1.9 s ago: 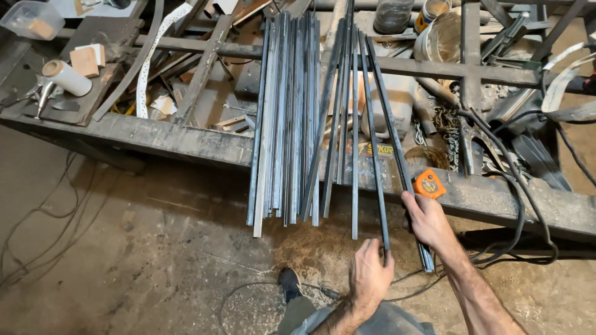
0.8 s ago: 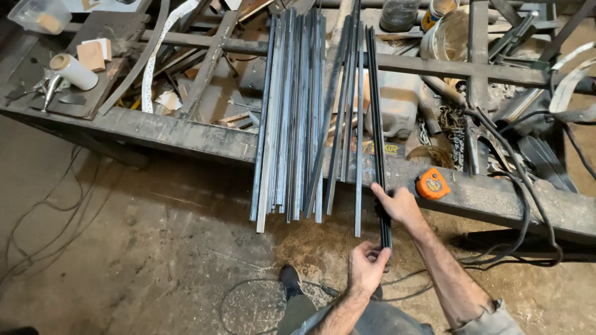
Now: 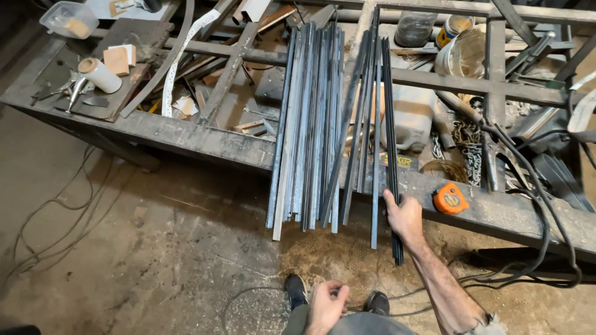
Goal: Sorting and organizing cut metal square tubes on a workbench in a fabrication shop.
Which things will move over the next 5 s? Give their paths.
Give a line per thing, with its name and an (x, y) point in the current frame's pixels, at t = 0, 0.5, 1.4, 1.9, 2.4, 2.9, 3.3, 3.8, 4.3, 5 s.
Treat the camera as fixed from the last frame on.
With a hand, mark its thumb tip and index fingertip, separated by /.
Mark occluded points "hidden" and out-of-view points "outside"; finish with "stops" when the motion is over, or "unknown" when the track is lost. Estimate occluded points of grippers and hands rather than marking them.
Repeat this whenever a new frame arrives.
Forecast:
dark bundle of steel bars: (391, 149) (373, 145) (377, 150) (379, 149) (362, 151) (368, 148) (368, 144) (367, 145) (361, 143) (366, 153)
left hand: (348, 289)/(347, 289) (310, 267)/(309, 269) (341, 262)/(341, 262) (315, 251)/(317, 249) (350, 266)/(343, 240) (354, 251)/(348, 236) (359, 243)/(353, 233) (359, 247)/(352, 243) (292, 259)/(294, 254) (286, 255)/(289, 251)
right hand: (386, 193)/(394, 209) (367, 188)/(382, 207) (375, 203)/(369, 218) (377, 208)/(370, 221) (368, 198)/(357, 208) (371, 197)/(351, 197) (374, 194)/(355, 196) (372, 199)/(362, 209) (351, 203)/(371, 208) (354, 158)/(361, 173)

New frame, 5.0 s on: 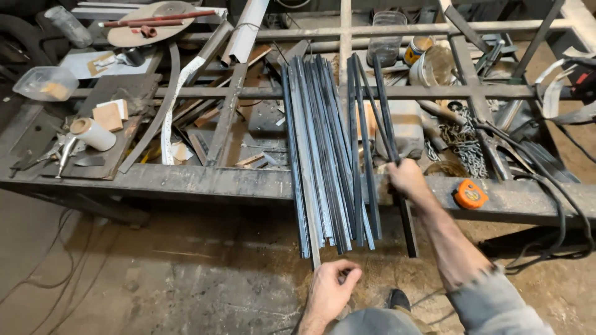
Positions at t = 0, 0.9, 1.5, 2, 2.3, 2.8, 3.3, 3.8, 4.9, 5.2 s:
gray steel bar: hidden (365, 135) (365, 135) (365, 135) (361, 141) (363, 141) (389, 153) (397, 144) (401, 144) (405, 144)
left hand: (359, 270)/(357, 266) (415, 178)/(411, 184) (405, 175)/(393, 182) (325, 215)/(312, 205) (333, 237)/(326, 230) (346, 237)/(342, 229) (362, 234)/(359, 228) (381, 229)/(377, 223) (372, 232)/(369, 226) (371, 235)/(368, 229)
right hand: (385, 164)/(393, 177) (414, 208)/(406, 217) (404, 212)/(419, 220) (363, 197)/(389, 191) (346, 207)/(379, 194) (369, 201)/(382, 202) (407, 223)/(415, 231) (412, 207)/(419, 219) (410, 208)/(419, 219) (418, 208)/(423, 210)

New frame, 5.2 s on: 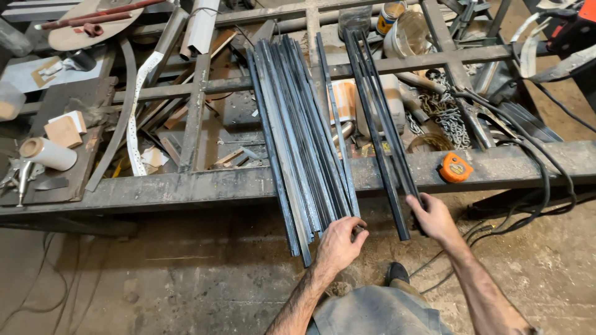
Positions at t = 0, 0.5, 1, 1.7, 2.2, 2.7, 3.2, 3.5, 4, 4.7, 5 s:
gray steel bar: (391, 130) (411, 149) (427, 130) (396, 130) hidden hidden hidden hidden hidden hidden hidden
small bundle of steel bars: hidden hidden hidden hidden hidden hidden hidden hidden (327, 139) (333, 147) (335, 156)
large pile of steel bars: (298, 141) (298, 141) (298, 141) (298, 141) (298, 141) (298, 141) (298, 141) (298, 141) (291, 148) (273, 151) (269, 153)
left hand: (366, 232)/(362, 225) (434, 165)/(416, 170) (427, 150)/(451, 171) (404, 137)/(416, 154) (394, 137)/(384, 153) (397, 139)/(387, 152) (381, 164)/(371, 178) (314, 206)/(299, 203) (299, 230)/(296, 224) (267, 222)/(268, 220) (345, 216)/(341, 214)
right hand: (411, 196)/(415, 195) (443, 224)/(450, 228) (465, 234)/(464, 236) (419, 210)/(420, 209) (407, 200)/(411, 201) (400, 207)/(417, 210) (393, 216)/(417, 215) (360, 213)/(381, 209) (330, 210)/(333, 214) (341, 216)/(337, 223) (352, 230)/(342, 238)

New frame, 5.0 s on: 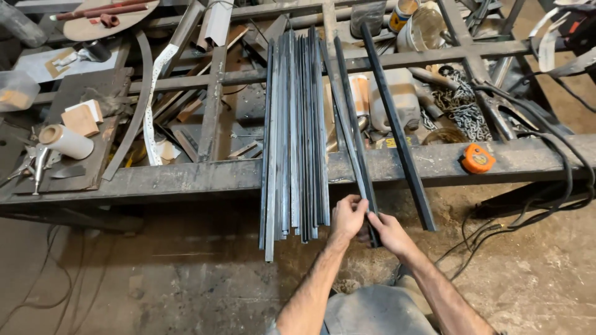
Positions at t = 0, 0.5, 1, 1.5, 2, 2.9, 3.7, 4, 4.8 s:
small bundle of steel bars: hidden hidden (323, 126) (320, 121) (318, 123) (327, 135) (330, 136) (331, 138) (331, 143)
left hand: (364, 199)/(359, 198) (365, 204)/(355, 199) (364, 205)/(360, 201) (321, 264)/(317, 265) (314, 267)/(314, 264) (337, 205)/(340, 208) (340, 205)/(347, 211) (347, 211)/(347, 208) (354, 223)/(345, 226)
right hand: (372, 212)/(362, 221) (375, 211)/(368, 216) (369, 214)/(367, 211) (321, 201)/(325, 209) (323, 200)/(329, 209) (342, 213)/(338, 225) (348, 224)/(352, 233) (351, 214)/(363, 214) (352, 199)/(368, 198)

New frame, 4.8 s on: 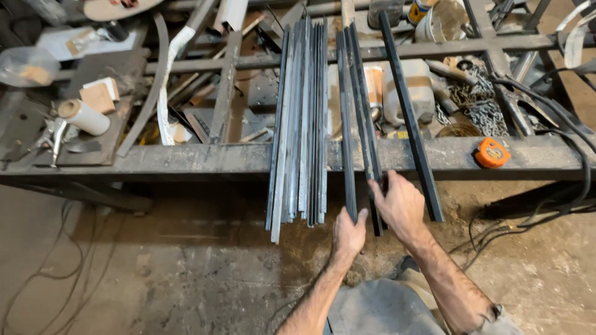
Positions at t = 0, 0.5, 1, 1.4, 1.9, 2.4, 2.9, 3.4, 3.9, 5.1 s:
small bundle of steel bars: (346, 130) (349, 133) (342, 138) (343, 140) (345, 140) (346, 139) (344, 138) (344, 138) (344, 140) (374, 130)
left hand: (365, 211)/(356, 214) (355, 210)/(343, 211) (356, 210)/(348, 220) (361, 215)/(349, 220) (359, 209)/(349, 217) (357, 208)/(347, 213) (356, 207)/(348, 216) (354, 208)/(344, 211) (354, 207)/(344, 210) (391, 152)/(373, 140)
right hand: (366, 185)/(382, 185) (382, 206)/(391, 186) (390, 192)/(398, 196) (391, 192)/(398, 193) (385, 193)/(401, 202) (379, 194)/(393, 206) (378, 197)/(392, 210) (382, 199)/(396, 212) (376, 190)/(394, 201) (383, 178)/(391, 176)

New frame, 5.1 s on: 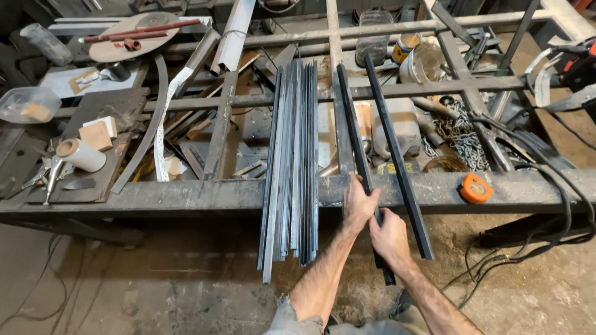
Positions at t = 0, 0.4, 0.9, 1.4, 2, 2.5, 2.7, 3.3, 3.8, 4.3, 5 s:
small bundle of steel bars: (362, 167) (360, 165) (360, 163) (369, 163) (382, 170) (384, 156) (389, 158) stops
thin steel bar: hidden hidden hidden hidden hidden hidden hidden (324, 169) (350, 185) (402, 197) (404, 180)
left hand: (378, 189)/(359, 177) (376, 182)/(362, 174) (375, 180)/(360, 168) (384, 178)/(370, 168) (399, 164)/(385, 158) (400, 156)/(390, 157) (378, 179)/(367, 174) (308, 259)/(306, 260) (369, 218)/(365, 218) (411, 209)/(409, 211) (414, 195)/(398, 196)
right hand: (370, 215)/(378, 212) (369, 208)/(378, 213) (372, 218)/(380, 223) (376, 241)/(379, 254) (402, 262)/(398, 274) (420, 241)/(414, 251) (384, 258)/(379, 271) (334, 248)/(330, 259) (382, 279)/(379, 299) (420, 274)/(416, 294) (422, 253)/(415, 271)

